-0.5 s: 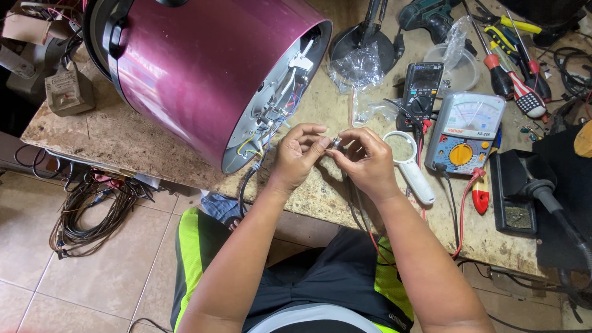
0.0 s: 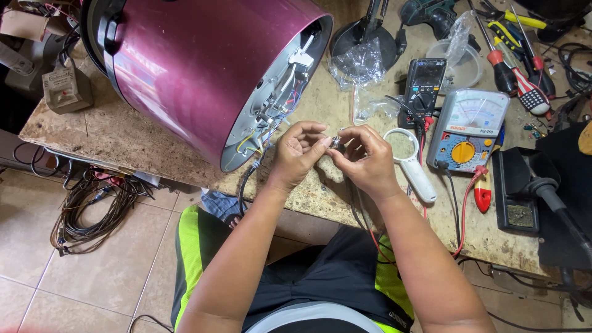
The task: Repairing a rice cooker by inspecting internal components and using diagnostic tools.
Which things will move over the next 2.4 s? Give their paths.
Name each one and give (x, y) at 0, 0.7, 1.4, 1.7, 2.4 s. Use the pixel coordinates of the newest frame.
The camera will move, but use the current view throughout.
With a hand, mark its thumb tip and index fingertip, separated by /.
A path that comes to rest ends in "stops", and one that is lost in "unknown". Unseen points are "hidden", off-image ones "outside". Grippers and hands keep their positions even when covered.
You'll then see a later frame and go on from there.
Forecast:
small round metal thermostat: (336, 142) (333, 141) (328, 135) (327, 134) (324, 131)
left hand: (328, 139)/(322, 126) (331, 139)/(330, 129) (323, 133)/(325, 126) (322, 133)/(323, 126) (318, 128)/(318, 122)
right hand: (329, 148)/(340, 134) (330, 148)/(340, 135) (348, 169)/(356, 147) (340, 183)/(344, 165) (346, 185)/(346, 168)

